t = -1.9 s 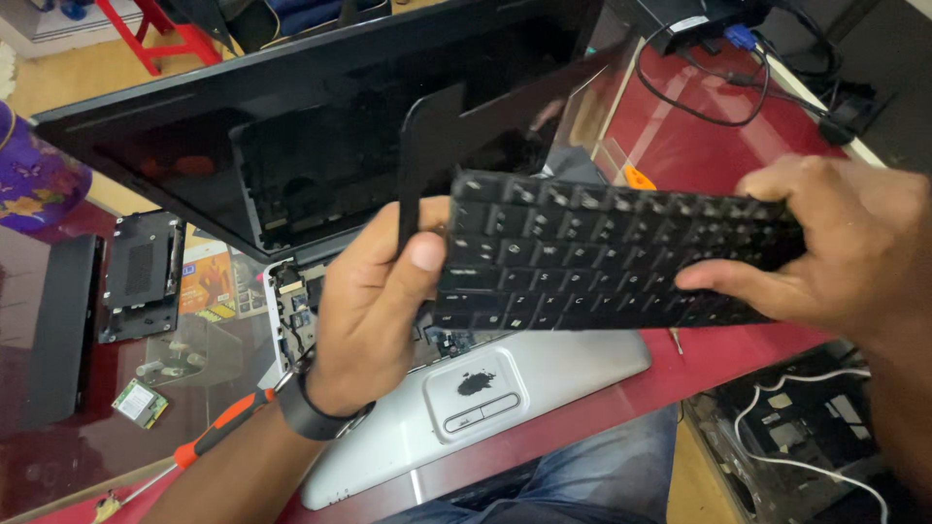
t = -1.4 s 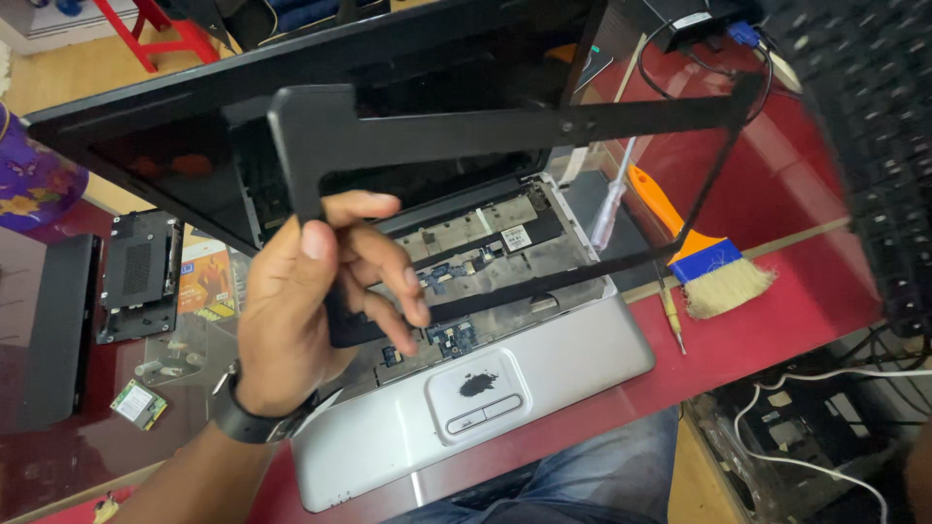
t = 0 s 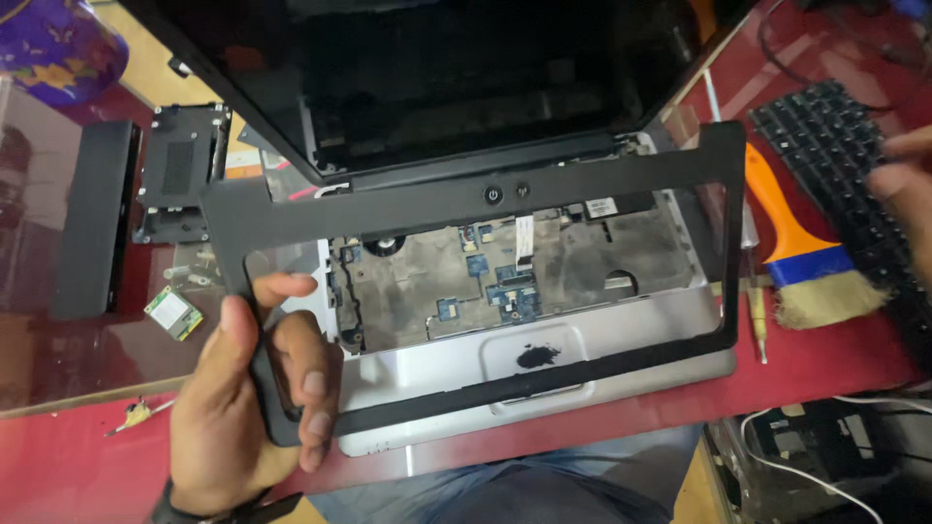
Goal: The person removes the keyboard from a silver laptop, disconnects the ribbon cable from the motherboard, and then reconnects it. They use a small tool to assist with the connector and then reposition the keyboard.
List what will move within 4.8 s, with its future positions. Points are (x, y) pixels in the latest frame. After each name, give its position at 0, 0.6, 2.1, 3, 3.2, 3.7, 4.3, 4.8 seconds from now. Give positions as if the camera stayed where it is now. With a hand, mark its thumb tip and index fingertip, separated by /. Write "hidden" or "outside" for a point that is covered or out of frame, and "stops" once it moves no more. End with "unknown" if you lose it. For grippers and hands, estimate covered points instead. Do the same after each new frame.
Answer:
black keyboard bezel frame: (488, 196) (454, 195) (486, 212) (481, 211) (480, 217) (481, 218) (481, 224) (489, 195)
white ribbon cable: (524, 237) (489, 230) (516, 243) (510, 240) (511, 243) (511, 241) (512, 247) (519, 219)
left hand: (234, 309)/(306, 280) (249, 298)/(314, 281) (327, 315)/(276, 236) (339, 328)/(293, 242) (342, 345)/(301, 250) (328, 359)/(295, 255) (334, 355)/(300, 259) (340, 348)/(319, 262)
right hand: (876, 174)/(875, 151) (565, 222)/(556, 209) (551, 228)/(556, 205) (519, 261)/(537, 232) (521, 265)/(538, 236) (519, 250)/(520, 234) (539, 242)/(524, 237) (561, 185)/(542, 204)

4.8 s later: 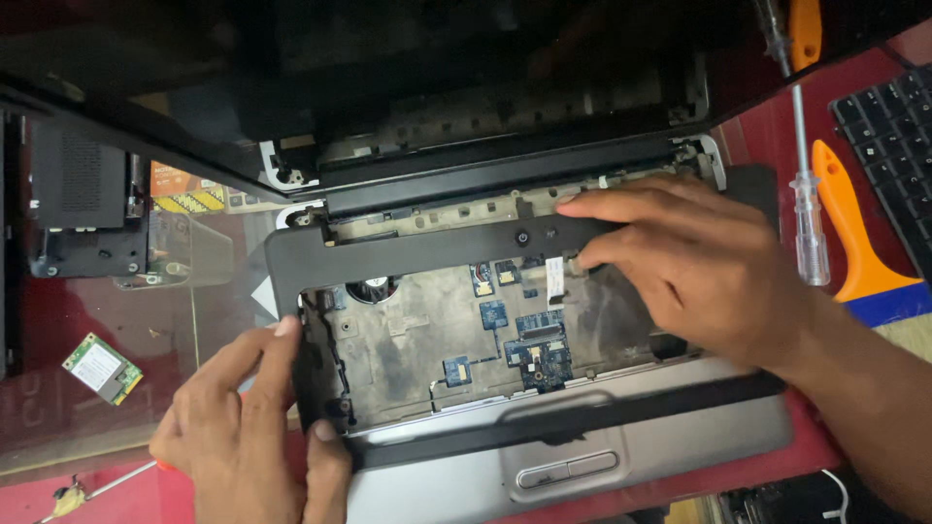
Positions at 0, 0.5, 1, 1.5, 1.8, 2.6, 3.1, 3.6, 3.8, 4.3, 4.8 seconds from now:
black keyboard bezel frame: (515, 240) (518, 223) (504, 239) (510, 217) (517, 200) (517, 190) stops
white ribbon cable: (555, 277) (558, 260) (543, 276) (549, 256) (556, 239) (557, 229) (554, 229) stops
left hand: (323, 433)/(291, 327) (334, 437)/(342, 345) (331, 422)/(337, 397) (351, 422)/(326, 355) (404, 430)/(321, 331) (408, 423)/(312, 331) (409, 427)/(313, 329) (422, 434)/(335, 330) (475, 483)/(416, 368) (558, 357)/(524, 287) (550, 351)/(525, 279)
right hand: (611, 230)/(586, 257) (609, 220)/(587, 238) (575, 254)/(594, 230) (583, 226)/(606, 198) (596, 204)/(616, 176) (592, 189)/(624, 167) (591, 194)/(613, 166) (585, 193)/(604, 171) (588, 193)/(607, 174) (594, 192)/(608, 175) (589, 197)/(604, 173)

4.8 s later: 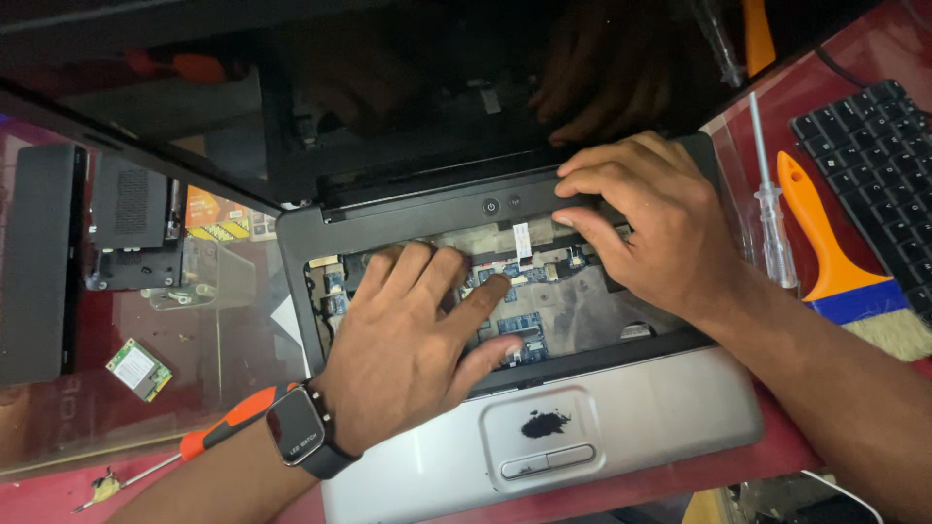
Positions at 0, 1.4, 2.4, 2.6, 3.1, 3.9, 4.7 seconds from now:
left hand: (518, 342)/(499, 281) (507, 280)/(506, 279) (506, 263)/(510, 259) (503, 260)/(498, 266) (488, 251)/(493, 249) (491, 241)/(479, 227) (419, 239)/(437, 207)
right hand: (555, 209)/(564, 187) (556, 210)/(562, 192) (554, 211)/(561, 191) (552, 207)/(563, 191) (542, 209)/(554, 191) (531, 238)/(547, 201) (551, 206)/(539, 207)

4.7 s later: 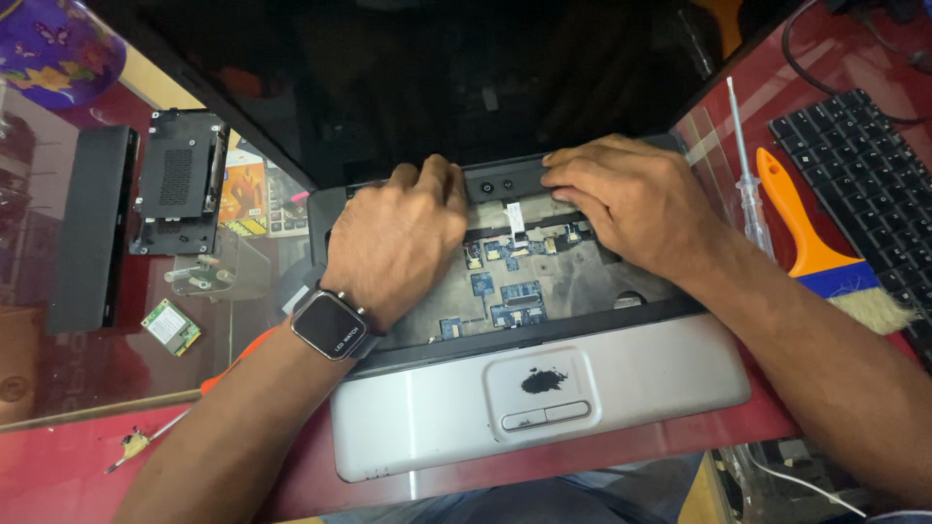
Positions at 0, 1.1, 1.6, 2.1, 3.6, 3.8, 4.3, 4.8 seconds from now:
left hand: (433, 209)/(449, 184) (431, 199)/(450, 170) (436, 211)/(449, 178) (455, 220)/(450, 200) (442, 201)/(447, 192) stops
right hand: (551, 182)/(540, 182) (559, 176)/(552, 172) (561, 188)/(549, 180) (549, 228)/(536, 203) (523, 222)/(526, 222) (523, 224)/(526, 222) (523, 227)/(526, 224) (525, 227)/(527, 230)

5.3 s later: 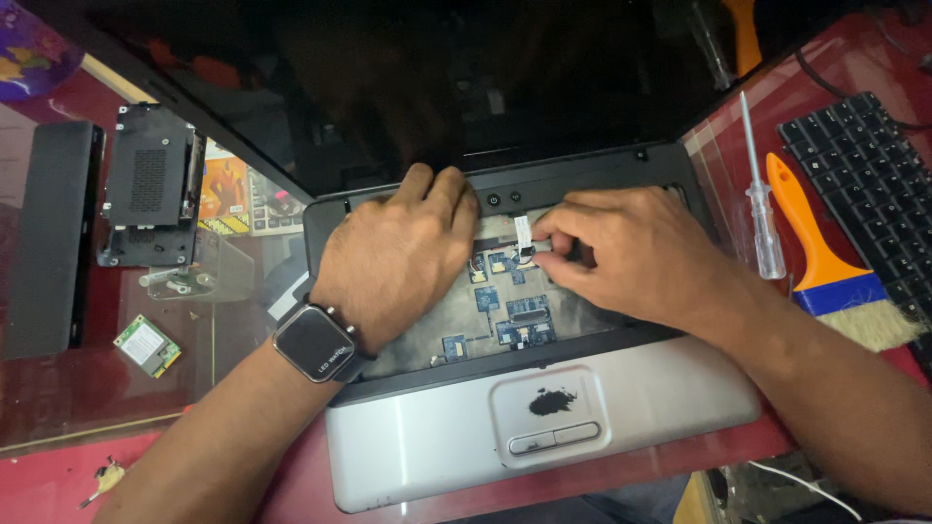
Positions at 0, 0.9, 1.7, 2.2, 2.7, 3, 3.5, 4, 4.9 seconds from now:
left hand: (452, 217)/(457, 204) (458, 217)/(459, 205) (492, 228)/(505, 218) (492, 227)/(503, 212) (495, 224)/(506, 217) (507, 238)/(505, 224) (494, 227)/(506, 214) (498, 219)/(507, 216) (501, 230)/(486, 250)
right hand: (540, 258)/(540, 240) (536, 253)/(540, 235) (537, 241)/(524, 228) (534, 240)/(528, 224) (533, 254)/(527, 225) (537, 256)/(528, 226) (540, 248)/(527, 225) (531, 235)/(534, 226) (534, 241)/(536, 237)

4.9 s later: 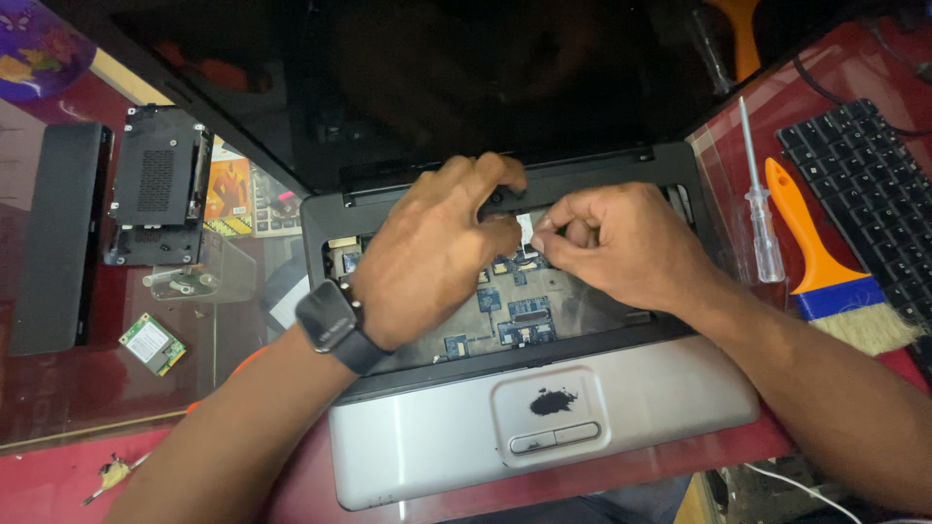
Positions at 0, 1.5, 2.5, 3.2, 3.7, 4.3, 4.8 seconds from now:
left hand: (505, 231)/(490, 251) (508, 249)/(525, 228) (506, 225)/(497, 219) (505, 229)/(491, 226) (482, 250)/(510, 253) (498, 268)/(506, 276) (500, 274)/(501, 267)
right hand: (537, 243)/(539, 240) (570, 207)/(569, 214) (567, 275)/(541, 259) (568, 276)/(531, 258) (534, 260)/(540, 267) (531, 251)/(557, 282) (550, 257)/(533, 245)

